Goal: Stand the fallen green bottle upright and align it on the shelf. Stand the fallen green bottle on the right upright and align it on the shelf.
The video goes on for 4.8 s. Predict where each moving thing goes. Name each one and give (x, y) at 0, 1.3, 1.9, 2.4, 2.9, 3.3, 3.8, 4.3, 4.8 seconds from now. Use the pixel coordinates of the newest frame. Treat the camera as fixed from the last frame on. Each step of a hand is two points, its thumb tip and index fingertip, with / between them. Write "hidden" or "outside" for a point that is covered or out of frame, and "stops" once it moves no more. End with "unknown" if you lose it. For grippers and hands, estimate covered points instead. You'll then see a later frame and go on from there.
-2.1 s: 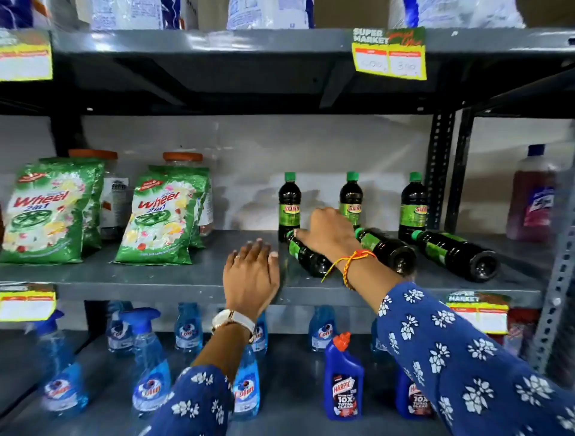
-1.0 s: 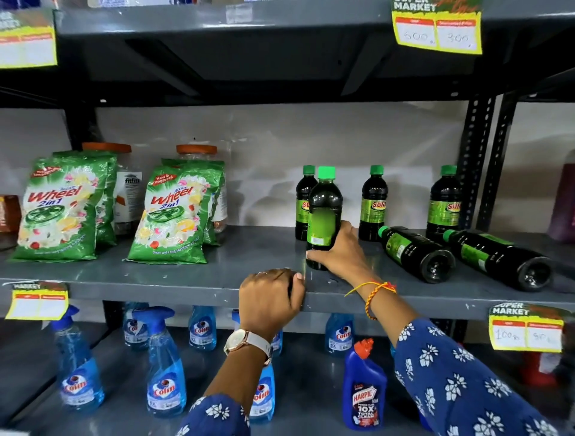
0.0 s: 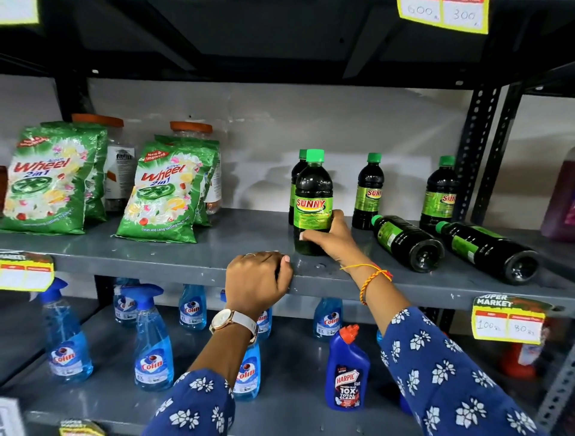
dark Sunny bottle with green cap and label: (407, 243) (407, 243) (407, 246) (395, 211) (400, 211) (395, 210) (394, 210) (403, 215) (414, 220)
left hand: (283, 256)/(277, 269) (277, 258)/(271, 278) (390, 264)/(381, 262) (384, 271)/(375, 280) (383, 270)/(376, 277) (383, 269)/(376, 277) (382, 270)/(374, 275) (383, 269)/(372, 275) (382, 272)/(373, 286)
right hand: (299, 235)/(319, 217) (304, 250)/(312, 232) (393, 217)/(407, 207) (391, 229)/(416, 223) (379, 237)/(414, 221) (387, 242)/(410, 223) (387, 240)/(402, 221) (390, 249)/(402, 233) (400, 257)/(409, 242)

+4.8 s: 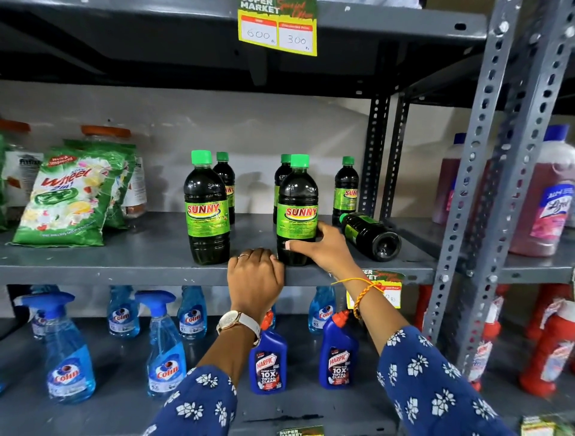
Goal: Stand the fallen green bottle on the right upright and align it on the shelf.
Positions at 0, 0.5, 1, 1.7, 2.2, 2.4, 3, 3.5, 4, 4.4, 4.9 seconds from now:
dark Sunny bottle with green cap and label: (369, 236) (369, 236) (355, 225) (369, 205) (367, 206) (368, 206) (368, 206) (373, 207) (383, 212) stops
left hand: (271, 258)/(267, 273) (290, 272)/(288, 255) (358, 263)/(350, 267) (355, 264)/(349, 265) (356, 264)/(349, 265) (355, 265)/(349, 265) (355, 265)/(349, 265) (355, 263)/(350, 267) (356, 262)/(352, 268) (355, 262)/(352, 267) (236, 228)/(216, 208)
right hand: (284, 244)/(293, 231) (350, 191)/(358, 200) (354, 225)/(365, 213) (356, 212)/(369, 205) (349, 226)/(375, 209) (358, 225)/(363, 210) (355, 224)/(375, 208) (360, 233)/(375, 215) (371, 241)/(383, 222) (370, 242)/(383, 223) (329, 235)/(353, 202)

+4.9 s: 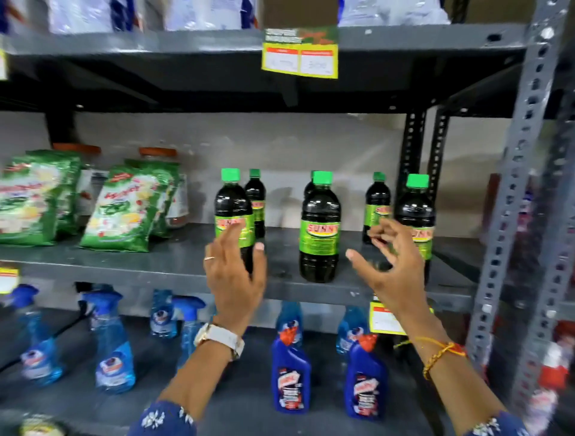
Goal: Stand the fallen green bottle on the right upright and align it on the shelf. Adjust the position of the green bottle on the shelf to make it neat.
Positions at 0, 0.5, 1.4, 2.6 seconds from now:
left hand: (257, 242)/(240, 223) (255, 260)/(220, 252) (249, 254)/(204, 227) (336, 275)/(302, 256)
right hand: (348, 253)/(375, 220) (309, 267)/(313, 253) (379, 238)/(419, 215) (391, 275)/(398, 259)

